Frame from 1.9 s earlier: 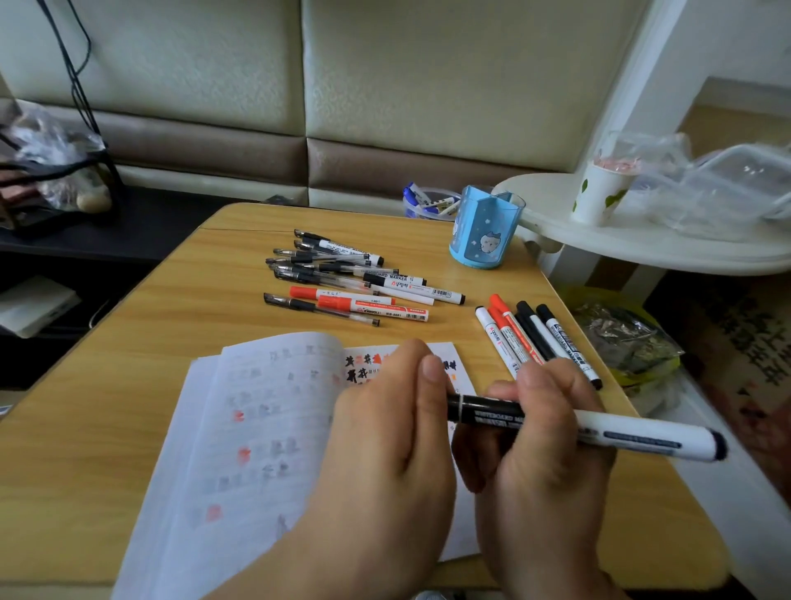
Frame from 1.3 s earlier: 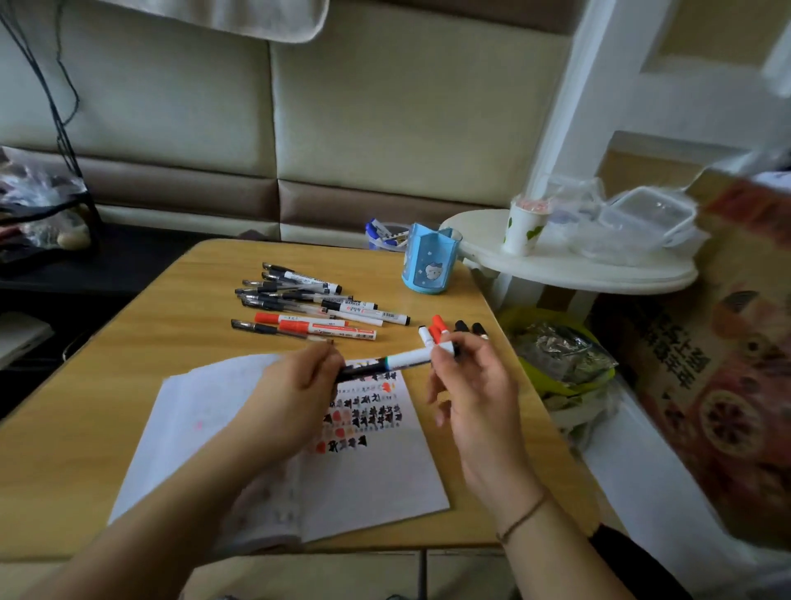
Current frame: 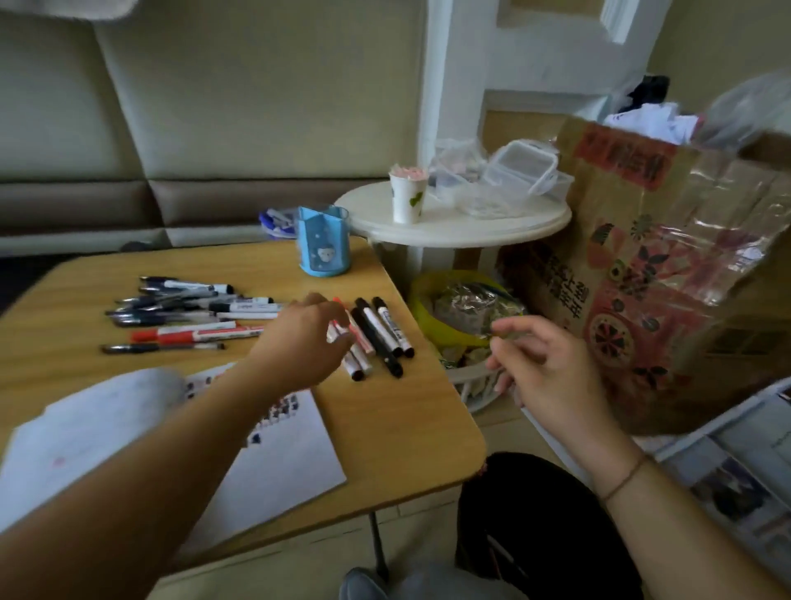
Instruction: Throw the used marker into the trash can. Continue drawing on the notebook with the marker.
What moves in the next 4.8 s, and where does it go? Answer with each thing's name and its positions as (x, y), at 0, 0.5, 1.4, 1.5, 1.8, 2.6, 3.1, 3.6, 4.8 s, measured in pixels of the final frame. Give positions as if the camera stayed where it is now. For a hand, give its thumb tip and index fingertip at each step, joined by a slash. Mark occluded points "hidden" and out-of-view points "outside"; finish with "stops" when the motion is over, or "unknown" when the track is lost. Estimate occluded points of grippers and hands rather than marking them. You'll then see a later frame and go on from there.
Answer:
black-capped whiteboard marker with bold lettering: (187, 287) (187, 287) (180, 285) (182, 285) (190, 265) (248, 390) (291, 389) (307, 380) (278, 374)
left hand: (359, 334)/(355, 321) (231, 360)/(231, 348) (196, 345)/(199, 332) (198, 348)/(201, 336) (196, 345)/(198, 329) (233, 407)/(250, 408) (172, 415)/(192, 364) (197, 403)/(212, 360) (217, 400)/(220, 376)
right hand: (492, 340)/(488, 329) (216, 271)/(215, 269) (201, 288)/(210, 286) (205, 288)/(214, 289) (212, 262)/(223, 268) (204, 366)/(230, 398) (234, 401)/(253, 403) (262, 400)/(287, 414) (272, 365)/(258, 377)

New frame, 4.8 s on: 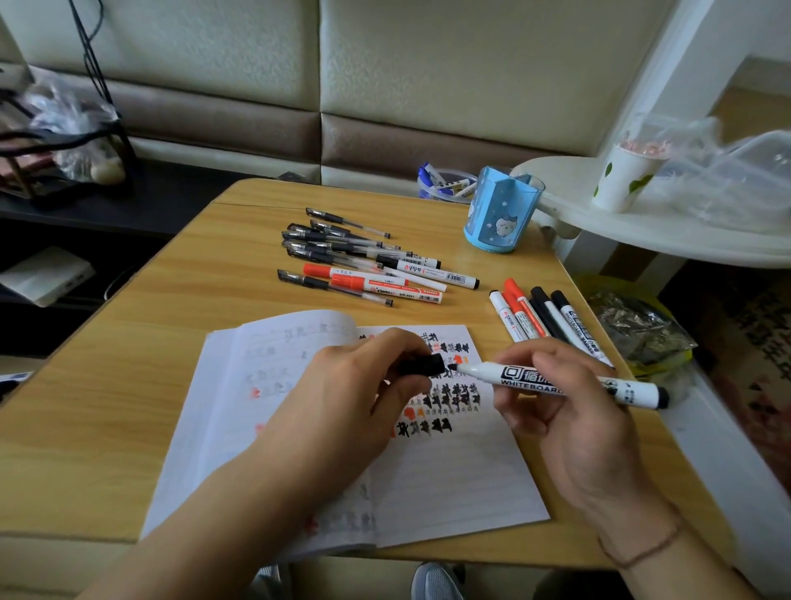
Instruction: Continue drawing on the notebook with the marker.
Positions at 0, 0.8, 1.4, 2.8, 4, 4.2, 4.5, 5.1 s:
black-capped whiteboard marker with bold lettering: (559, 382) (633, 424) (585, 323) hidden (591, 330) stops
black-capped white marker with red logo: (429, 272) (429, 272) (429, 272) (415, 269) (552, 387) (560, 414) (566, 429) (572, 389)
left hand: (428, 377)/(436, 349) (505, 388)/(515, 408) (483, 306)/(475, 304) (421, 341)/(408, 315) (483, 403)/(495, 368) (509, 420)/(506, 412) (523, 431)/(497, 422) (419, 384)/(425, 333)
right hand: (526, 361)/(493, 367) (585, 360)/(545, 402) (573, 336)/(575, 316) (429, 253)/(429, 243) (473, 373)/(482, 398) (484, 394)/(514, 424) (502, 424)/(535, 438) (473, 382)/(498, 391)

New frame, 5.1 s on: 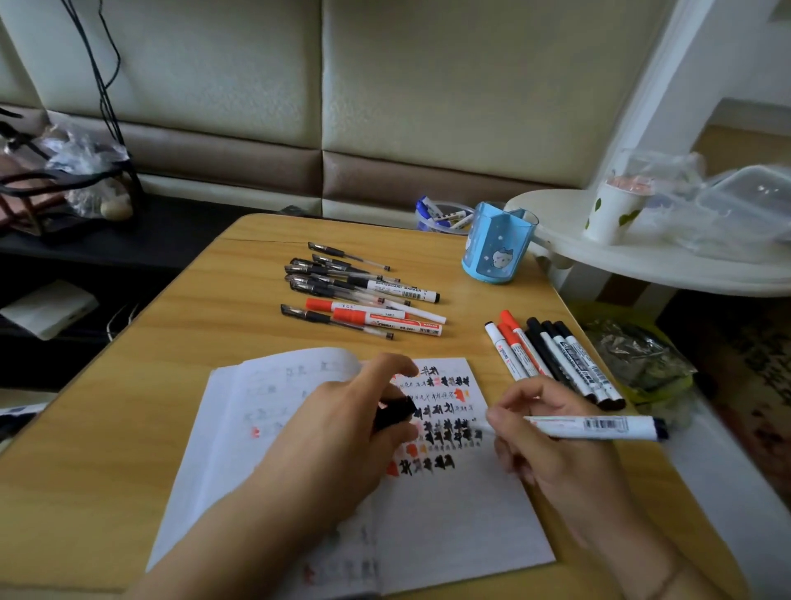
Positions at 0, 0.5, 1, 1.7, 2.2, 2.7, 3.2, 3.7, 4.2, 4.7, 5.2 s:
black-capped white marker with red logo: (571, 427) (552, 429) (554, 430) (552, 437) (536, 441) (580, 470) (488, 460) (500, 356) (495, 376) (499, 365) (499, 365)
black-capped white marker with barcode: (395, 289) (395, 289) (395, 289) (395, 289) (395, 289) (395, 289) (395, 289) (395, 289) (395, 289) (395, 288) (502, 383)
left hand: (421, 422)/(426, 372) (418, 419)/(418, 389) (417, 418)/(426, 389) (434, 426)/(441, 393) (452, 441)/(460, 418) (468, 372)/(482, 446) (419, 344)/(422, 381) (415, 378)/(404, 367) (411, 376)/(398, 361) (404, 366)/(393, 354) (454, 394)/(458, 390)
right hand: (473, 419)/(498, 429) (464, 422)/(501, 450) (469, 422)/(507, 452) (528, 419)/(488, 410) (510, 428)/(501, 432) (523, 424)/(530, 471) (476, 492)/(488, 451) (530, 375)/(520, 354) (487, 342)/(488, 330) (427, 293)/(432, 286) (530, 373)/(503, 378)

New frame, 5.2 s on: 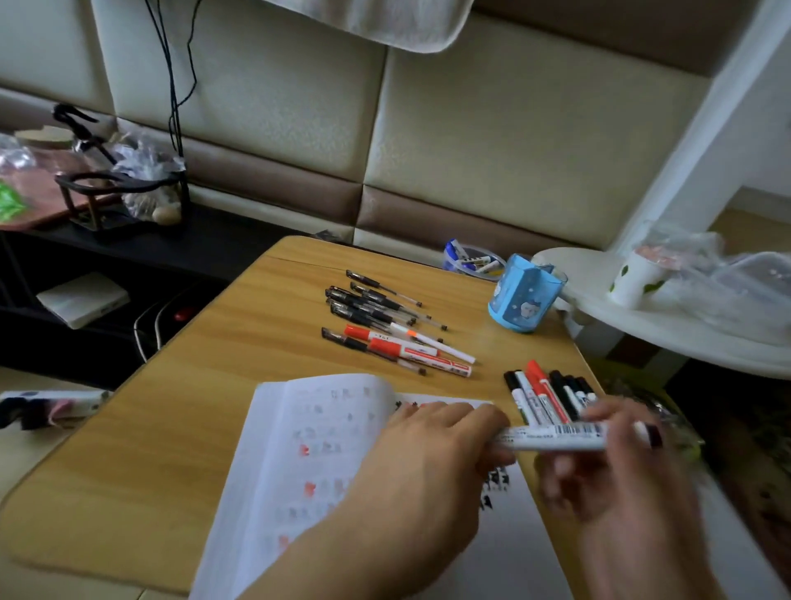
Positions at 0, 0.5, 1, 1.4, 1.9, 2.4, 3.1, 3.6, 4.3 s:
black-capped white marker with barcode: (569, 437) (624, 519) (623, 497) (598, 488) (602, 484) (647, 486) (659, 509) (697, 570) (573, 464)
left hand: (509, 440)/(510, 436) (595, 543)/(550, 500) (459, 460)/(470, 418) (459, 461)/(457, 436) (459, 452)/(460, 441) (490, 464)/(492, 437) (524, 446)/(519, 468) (546, 450)/(535, 502) (448, 392)/(477, 413)
right hand: (609, 433)/(564, 432) (565, 492)/(549, 497) (526, 480)/(544, 493) (505, 469)/(538, 504) (509, 469)/(546, 507) (595, 459)/(560, 453) (588, 494)/(551, 471) (589, 499)/(562, 494) (582, 486)/(567, 478)

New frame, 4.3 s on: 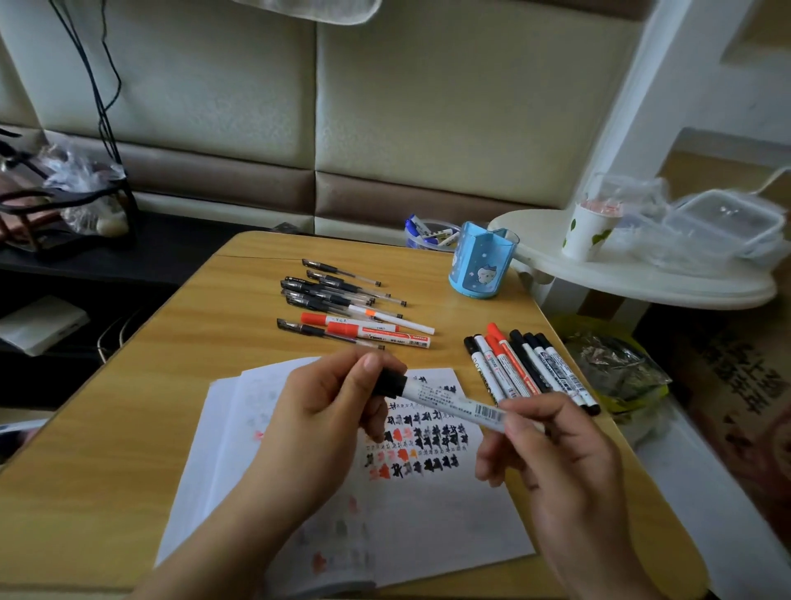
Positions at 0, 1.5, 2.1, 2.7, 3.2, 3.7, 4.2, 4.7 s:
black-capped white marker with barcode: (457, 405) (576, 370) stops
thick red-capped marker with red label: (378, 335) (378, 335) (378, 335) (378, 335) (376, 334) (459, 368) (521, 454) (542, 442)
left hand: (376, 360)/(410, 376) (415, 394)/(424, 395) (418, 395)/(425, 394) (415, 411)/(414, 393) (408, 425)/(404, 388) (418, 388)/(417, 388) (491, 468)/(472, 466) (417, 421)/(420, 397)
right hand: (503, 428)/(497, 425) (586, 381)/(580, 373) (587, 375)/(582, 366) (505, 322)/(503, 310) (404, 341)/(411, 327) (487, 368)/(472, 363) (463, 434)/(491, 456) (474, 428)/(503, 458)

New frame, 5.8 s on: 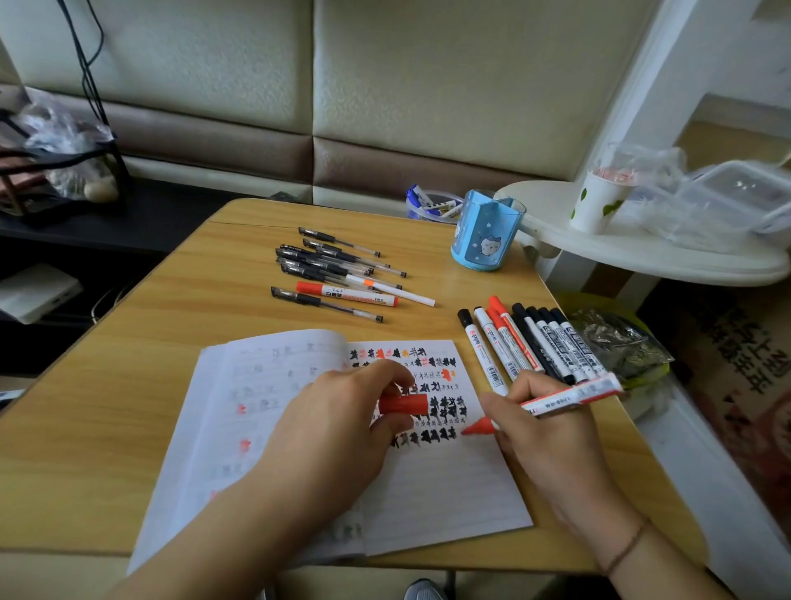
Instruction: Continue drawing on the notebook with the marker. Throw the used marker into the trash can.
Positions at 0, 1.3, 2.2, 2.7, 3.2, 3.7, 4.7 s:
thick red-capped marker with red label: (544, 406) (575, 388) outside hidden hidden hidden hidden
slim white marker with red cap: (347, 294) (347, 294) (347, 294) (347, 294) (353, 295) (429, 318) (564, 391)
left hand: (416, 409)/(417, 375) (494, 387)/(510, 401) outside (527, 373)/(510, 345) (404, 385)/(398, 362) (386, 352)/(369, 297) (430, 418)/(436, 374)
right hand: (469, 392)/(503, 419) (502, 358)/(493, 371) outside (710, 419)/(709, 418) (367, 295)/(374, 284) (426, 324)/(436, 324) (515, 377)/(496, 380)

